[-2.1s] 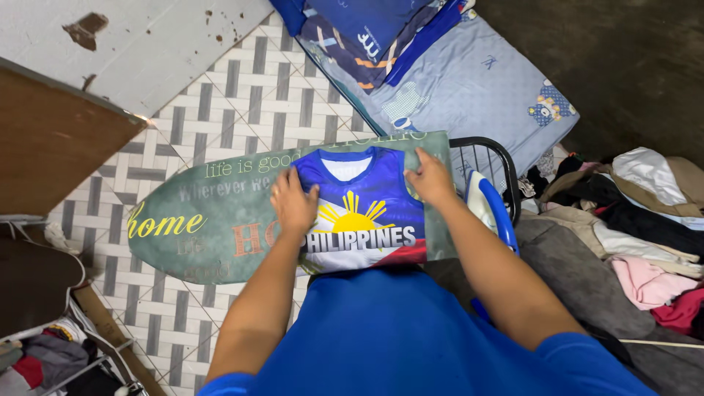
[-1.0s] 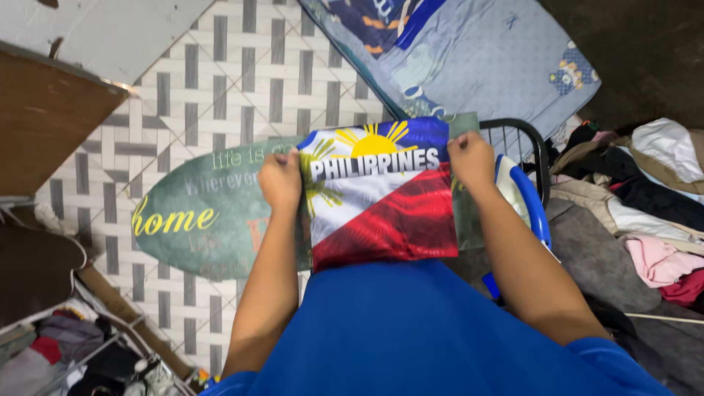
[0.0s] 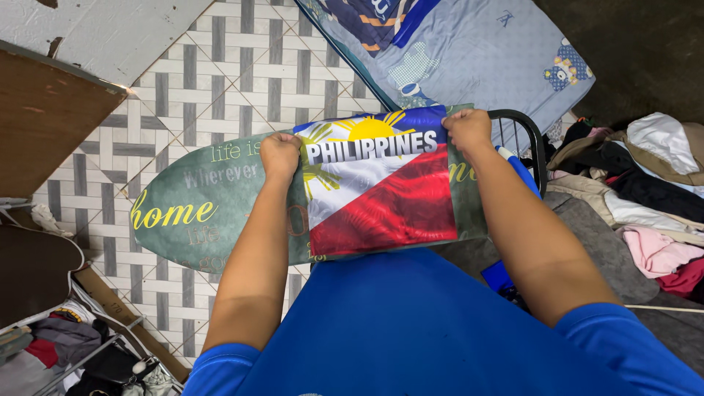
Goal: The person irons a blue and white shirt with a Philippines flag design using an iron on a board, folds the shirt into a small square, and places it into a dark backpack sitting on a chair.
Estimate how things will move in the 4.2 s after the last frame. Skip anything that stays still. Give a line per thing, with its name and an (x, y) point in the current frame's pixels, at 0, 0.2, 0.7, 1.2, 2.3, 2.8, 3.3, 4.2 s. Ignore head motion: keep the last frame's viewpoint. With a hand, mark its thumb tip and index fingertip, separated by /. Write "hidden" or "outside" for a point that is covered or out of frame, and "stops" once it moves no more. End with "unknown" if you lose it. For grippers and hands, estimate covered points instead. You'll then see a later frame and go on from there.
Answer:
Philippines flag sleeveless shirt: (377, 179) (377, 177) (375, 171) (367, 162) stops
blue and white iron: (519, 174) (519, 174) (519, 174) (519, 174) (523, 185) (389, 205) (446, 213) (430, 162)
left hand: (297, 136)/(296, 143) (305, 147)/(303, 161) (320, 246)/(312, 256) (378, 225)/(362, 205) (438, 227)/(440, 206) (365, 221)/(348, 191) (360, 214)/(345, 183) (368, 209)/(357, 179)
right hand: (443, 120)/(449, 123) (444, 123)/(450, 129) (451, 221)/(461, 220) (419, 215)/(428, 180) (543, 202)/(558, 167) (394, 217)/(399, 175) (447, 221)/(455, 182) (433, 149)/(442, 126)

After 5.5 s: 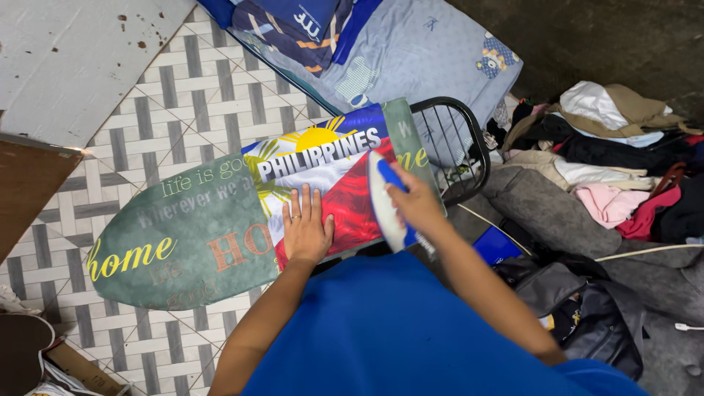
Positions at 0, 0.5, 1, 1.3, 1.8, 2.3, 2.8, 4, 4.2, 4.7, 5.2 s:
blue and white iron: (391, 202) (429, 180) (404, 216) (408, 181) (412, 178) (388, 165) (388, 159) (414, 182) (418, 186) (424, 197) (389, 173)
right hand: (387, 188)/(390, 165) (432, 162)/(440, 143) (397, 217)/(395, 178) (400, 180)/(404, 145) (407, 170)/(413, 137) (380, 157)/(387, 121) (380, 151)/(386, 116) (407, 175)/(414, 142) (407, 186)/(414, 149) (416, 191)/(422, 157) (381, 167)/(389, 134)

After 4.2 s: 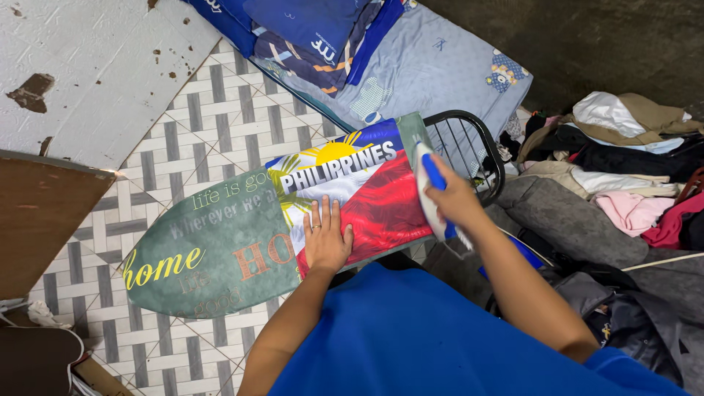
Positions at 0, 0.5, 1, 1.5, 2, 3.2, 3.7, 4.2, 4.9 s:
blue and white iron: (436, 192) (442, 203) (407, 181) (403, 165) (390, 179) (345, 248) (378, 245) (353, 259) (362, 255)
left hand: (349, 226)/(333, 202) (349, 227)/(334, 201) (348, 228)/(332, 202) (349, 229)/(334, 202) (333, 244)/(319, 216) (303, 281)/(281, 255) (285, 292)/(271, 268) (292, 295)/(280, 273) (292, 296)/(282, 276)
right hand: (425, 193)/(430, 157) (434, 197)/(439, 165) (399, 174)/(407, 143) (396, 157)/(406, 127) (383, 172)/(389, 141) (338, 252)/(313, 224) (378, 254)/(341, 236) (355, 267)/(312, 257) (365, 264)/(324, 256)

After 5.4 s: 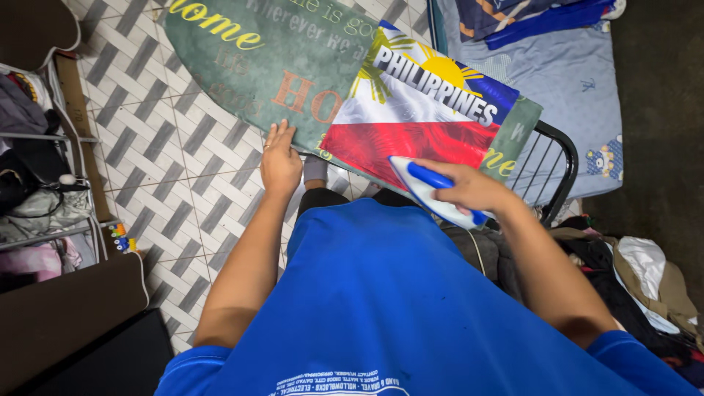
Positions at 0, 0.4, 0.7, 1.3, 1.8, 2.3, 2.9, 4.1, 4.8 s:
blue and white iron: (437, 191) (370, 163) (365, 162) (364, 143) (369, 116) (360, 106) (336, 155) (371, 115) (414, 127)
left hand: (287, 150)/(293, 129) (287, 151)/(293, 130) (290, 149)/(294, 131) (318, 147)/(304, 139) (313, 151)/(303, 138) (310, 151)/(305, 135) (292, 117)/(289, 127) (285, 120)/(290, 124) (360, 133)/(371, 119)
right hand: (436, 200)/(414, 160) (365, 169)/(343, 133) (360, 170)/(341, 132) (356, 145)/(351, 107) (367, 108)/(387, 78) (354, 98)/(367, 63) (331, 163)/(325, 123) (373, 101)/(402, 81) (419, 115)/(446, 99)

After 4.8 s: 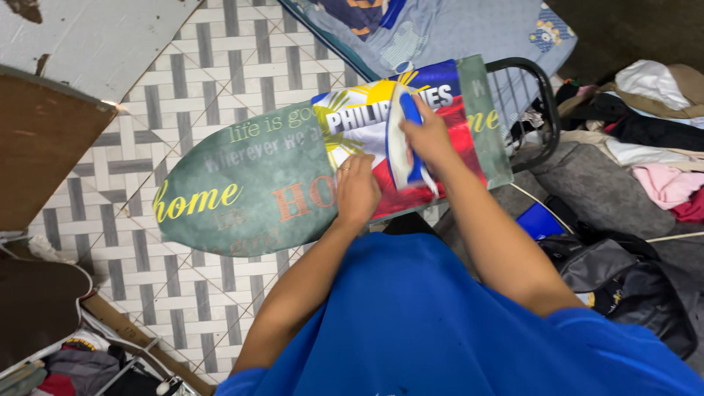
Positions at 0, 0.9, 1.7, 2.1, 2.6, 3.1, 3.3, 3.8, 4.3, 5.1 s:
blue and white iron: (405, 137) (447, 142) (489, 142) (468, 152) (392, 198) (416, 179) (447, 156) (498, 151) (472, 108) (526, 134)
left hand: (368, 177)/(367, 159) (387, 173)/(366, 145) (390, 175)/(369, 147) (379, 188)/(363, 159) (337, 218)/(318, 199) (341, 179)/(323, 163) (409, 162)/(391, 136) (419, 171)/(398, 142) (420, 173)/(401, 144) (423, 163)/(407, 139)
right hand: (402, 127)/(411, 97) (448, 128)/(452, 92) (498, 129)/(500, 99) (477, 151)/(461, 114) (403, 212)/(368, 192) (416, 178)/(401, 145) (450, 143)/(460, 114) (511, 137)/(516, 111) (483, 85)/(484, 56) (547, 110)/(545, 94)

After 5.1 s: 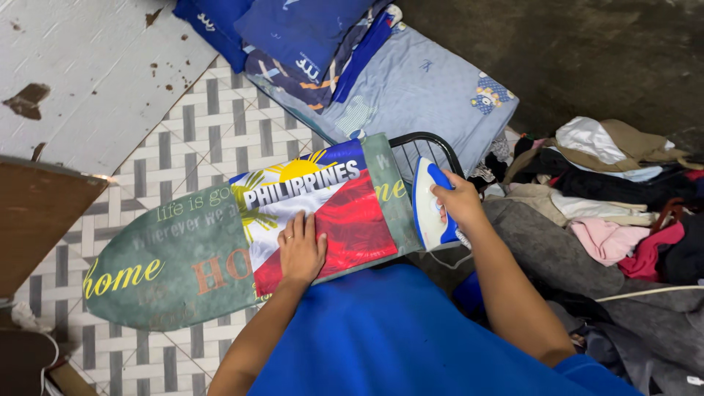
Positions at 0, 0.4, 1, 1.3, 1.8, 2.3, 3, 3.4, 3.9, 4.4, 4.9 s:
Philippines flag sleeveless shirt: (313, 215) (313, 215) (313, 215) (313, 215) (319, 224) (317, 222) (307, 234) (318, 229) (312, 229) (284, 244) (290, 242)
left hand: (325, 238)/(311, 215) (375, 221)/(370, 193) (322, 233)/(310, 205) (270, 258)/(246, 239) (265, 289)/(256, 293) (255, 244)/(247, 249) (251, 267)/(239, 265) (307, 165)/(292, 152) (261, 159)/(257, 156) (161, 235)/(169, 232) (179, 253)/(181, 243)
right hand: (431, 189)/(435, 172) (431, 193)/(436, 172) (398, 188)/(399, 176) (370, 202)/(377, 192) (387, 256)/(397, 255) (372, 231)/(385, 228) (371, 241)/(385, 239) (377, 246)/(390, 245) (380, 228)/(385, 230) (365, 208)/(367, 209) (367, 196)/(368, 191)

